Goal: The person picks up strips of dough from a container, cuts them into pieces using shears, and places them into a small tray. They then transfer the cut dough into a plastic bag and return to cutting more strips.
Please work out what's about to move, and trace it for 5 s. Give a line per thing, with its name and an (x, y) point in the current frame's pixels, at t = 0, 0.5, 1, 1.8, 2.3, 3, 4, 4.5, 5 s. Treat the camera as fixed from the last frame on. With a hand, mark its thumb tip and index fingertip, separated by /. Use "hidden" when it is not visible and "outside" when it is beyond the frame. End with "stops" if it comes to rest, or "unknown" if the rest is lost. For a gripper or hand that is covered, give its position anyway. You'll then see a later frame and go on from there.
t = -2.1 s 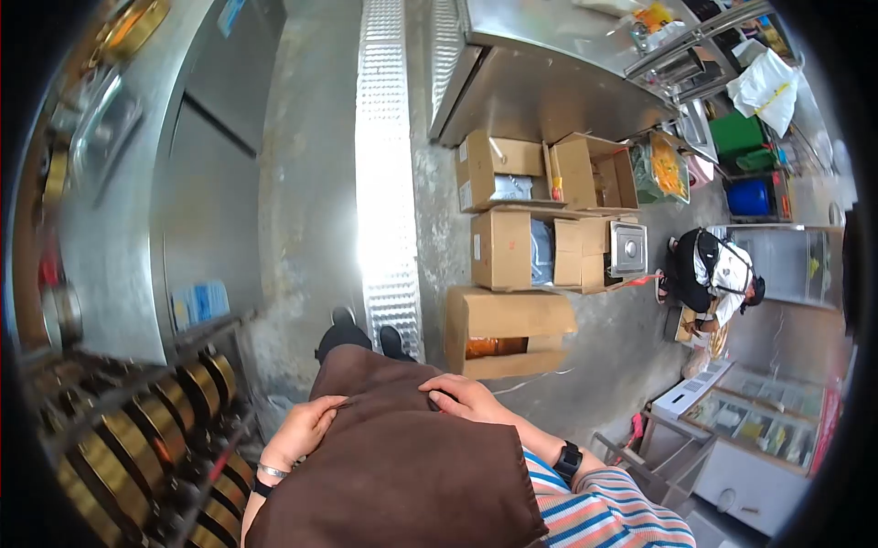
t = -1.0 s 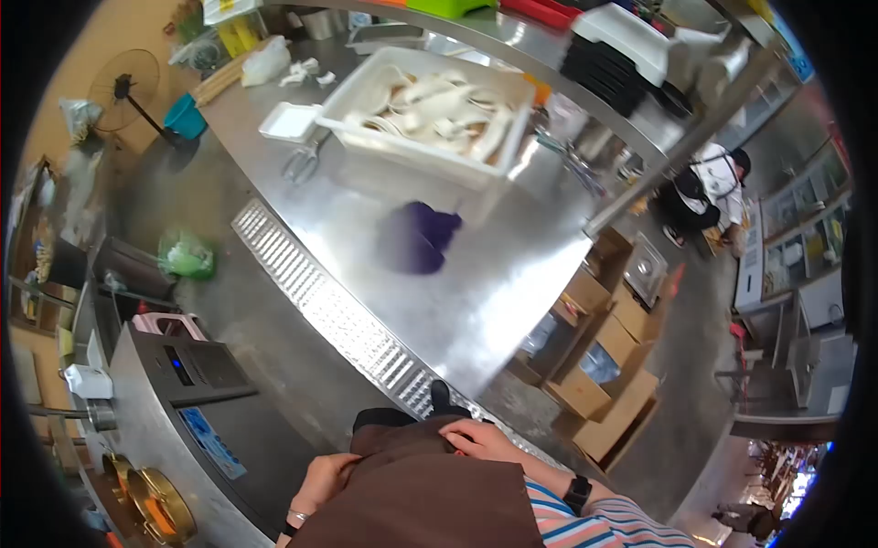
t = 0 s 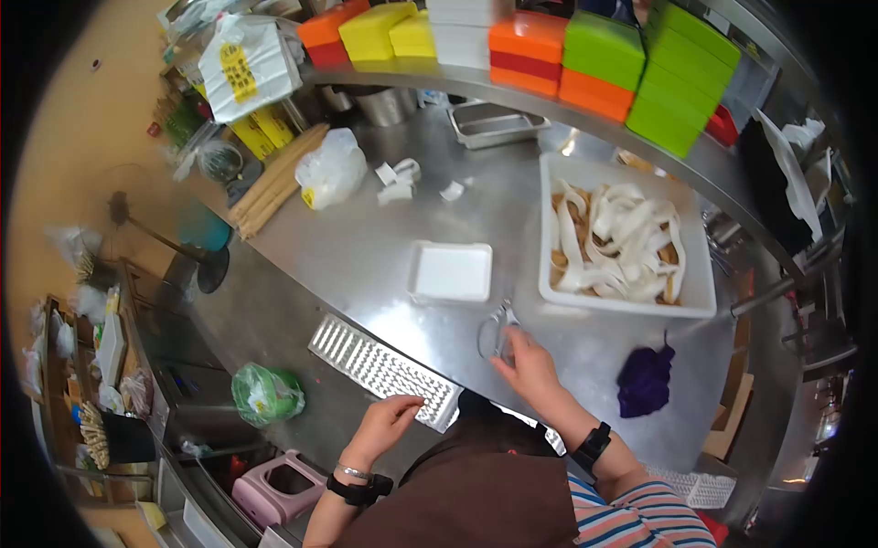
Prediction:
metal shears: (501, 323) (509, 309) (520, 355) (564, 366) (558, 354) stops
white dough strip: hidden hidden hidden hidden (607, 236) (481, 170) (380, 253) (380, 259) (359, 260)
left hand: (416, 408)/(421, 400) (366, 322)/(373, 319) (460, 251)/(473, 248) (576, 291)/(593, 273) (601, 257)/(611, 242) (480, 78)/(500, 46) (358, 253)/(354, 262) (361, 256)/(362, 267) (338, 253)/(337, 263)
right hand: (497, 364)/(505, 338) (512, 339)/(522, 306) (513, 386)/(530, 360) (575, 381)/(585, 367) (611, 314)/(615, 301) (525, 225)/(555, 189) (446, 264)/(445, 243) (546, 364)/(564, 345) (553, 374)/(572, 357)

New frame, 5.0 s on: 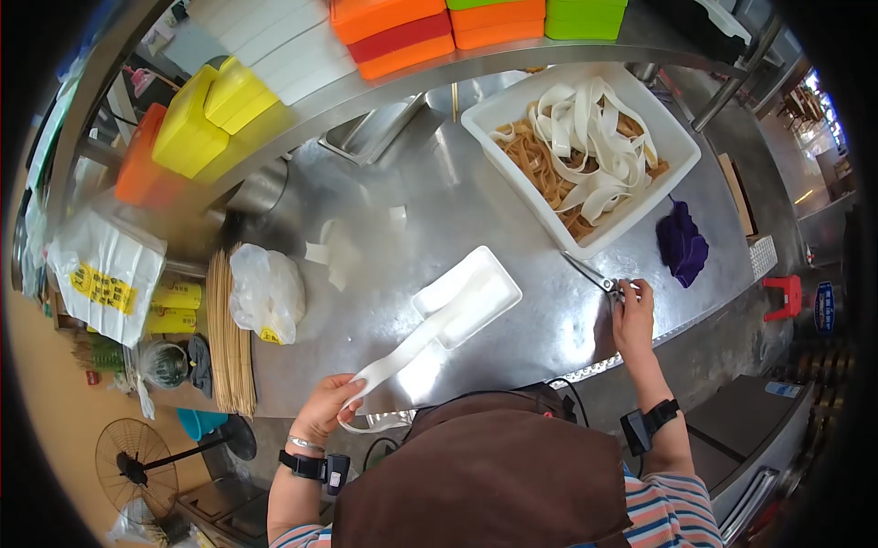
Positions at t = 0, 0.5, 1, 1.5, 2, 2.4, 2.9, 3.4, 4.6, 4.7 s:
metal shears: (606, 284) (577, 338) (480, 365) (467, 361) (532, 363) (526, 384) (486, 380) (479, 372) (521, 381) (515, 386)
white dough strip: (384, 367) (375, 366) (370, 368) (366, 369) (392, 345) (434, 344) (423, 342) (420, 345) (430, 347) (433, 347)
left hand: (361, 381)/(368, 387) (355, 373)/(362, 383) (354, 370)/(363, 378) (352, 371)/(359, 381) (384, 345)/(393, 356) (427, 342)/(428, 355) (428, 331)/(431, 343) (425, 335)/(428, 349) (433, 342)/(436, 354) (436, 341)/(439, 353)
right hand: (621, 306)/(626, 282) (578, 368)/(581, 338) (473, 369)/(479, 377) (462, 376)/(467, 371) (524, 385)/(522, 364) (523, 401)/(524, 383) (484, 394)/(485, 384) (475, 389)/(478, 373) (514, 396)/(518, 382) (510, 404)/(514, 393)

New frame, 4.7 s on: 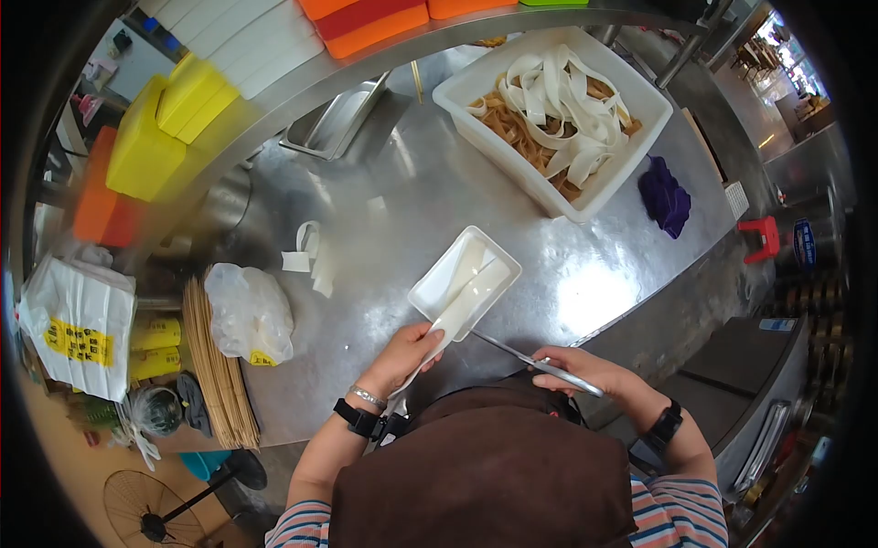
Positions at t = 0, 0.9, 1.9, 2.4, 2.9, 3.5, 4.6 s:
metal shears: (535, 363) (567, 345) (560, 264) stops
white dough strip: (438, 338) (466, 286) stops
long white dough strip: hidden hidden hidden (539, 90) (507, 120) (405, 231) hidden
left hand: (442, 332)/(447, 344) (474, 276)/(472, 271) (408, 330)/(408, 319) (403, 325)/(404, 319) unknown
right hand: (535, 382)/(533, 370) (557, 362)/(557, 346) (602, 200)/(606, 190) (542, 87)/(557, 66) unknown

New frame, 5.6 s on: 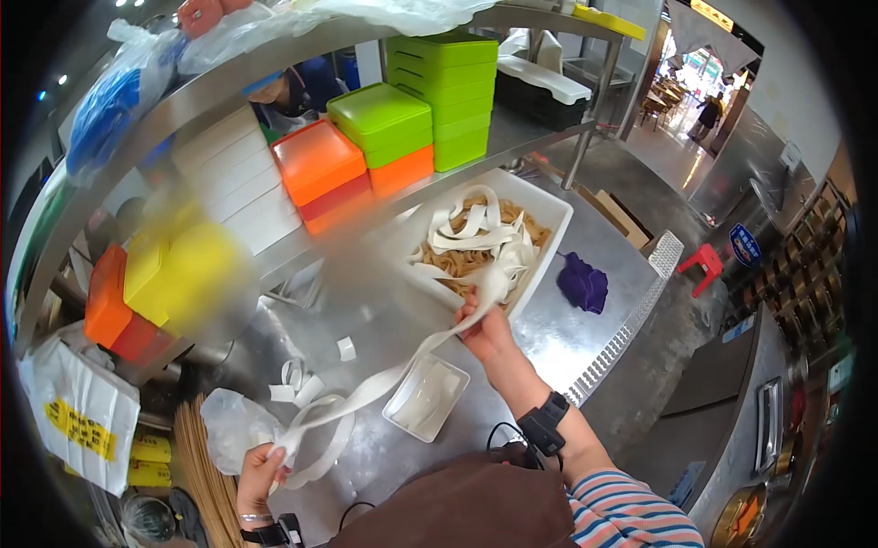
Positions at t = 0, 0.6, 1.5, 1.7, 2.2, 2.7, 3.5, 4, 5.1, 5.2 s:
metal shears: (501, 364) (501, 364) (501, 364) (501, 364) (501, 364) (501, 364) (486, 369) (372, 425) (394, 365) (395, 365)
long white dough strip: (359, 397) (267, 419) (156, 342) (127, 378) (107, 388) (173, 384) (286, 419) (312, 422) (369, 410) (371, 408)
left hand: (283, 451)/(290, 457) (242, 435)/(261, 440) (202, 433)/(222, 425) (107, 424)/(134, 410) (79, 370)/(74, 362) (178, 412)/(206, 402) (278, 425)/(300, 430) (303, 426)/(324, 431) (371, 426)/(381, 424) (373, 424)/(383, 423)
right hand: (480, 285)/(470, 289) (355, 364)/(350, 361) (147, 313)/(142, 323) (159, 333)/(157, 326) (86, 373)/(75, 344) (156, 379)/(145, 339) (487, 390)/(476, 366) (386, 423)/(376, 444) (372, 415)/(380, 373) (374, 416)/(383, 372)

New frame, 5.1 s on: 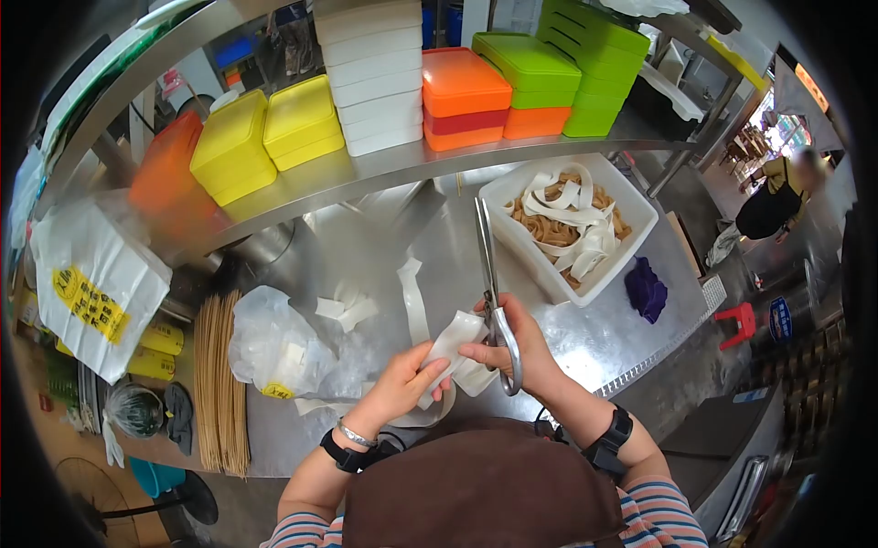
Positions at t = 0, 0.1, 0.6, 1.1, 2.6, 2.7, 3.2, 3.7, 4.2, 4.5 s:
metal shears: (494, 304) (496, 305) (474, 311) (514, 273) (548, 370) (544, 374) (515, 387) (496, 387) stops
long white dough strip: (451, 345) (454, 344) (447, 350) (452, 358) (443, 374) stops
left hand: (447, 363)/(454, 364) (449, 362)/(456, 363) (452, 363)/(449, 361) (442, 391)/(445, 378) (441, 378)/(449, 390) stops
right hand: (460, 351)/(477, 309) (461, 353)/(480, 309) (463, 346)/(475, 311) (490, 314)/(505, 273) (544, 385)/(540, 375) (540, 392)/(535, 382) (516, 398)/(512, 401) (496, 398)/(493, 404) (489, 400)/(486, 408) (493, 406)/(493, 408)

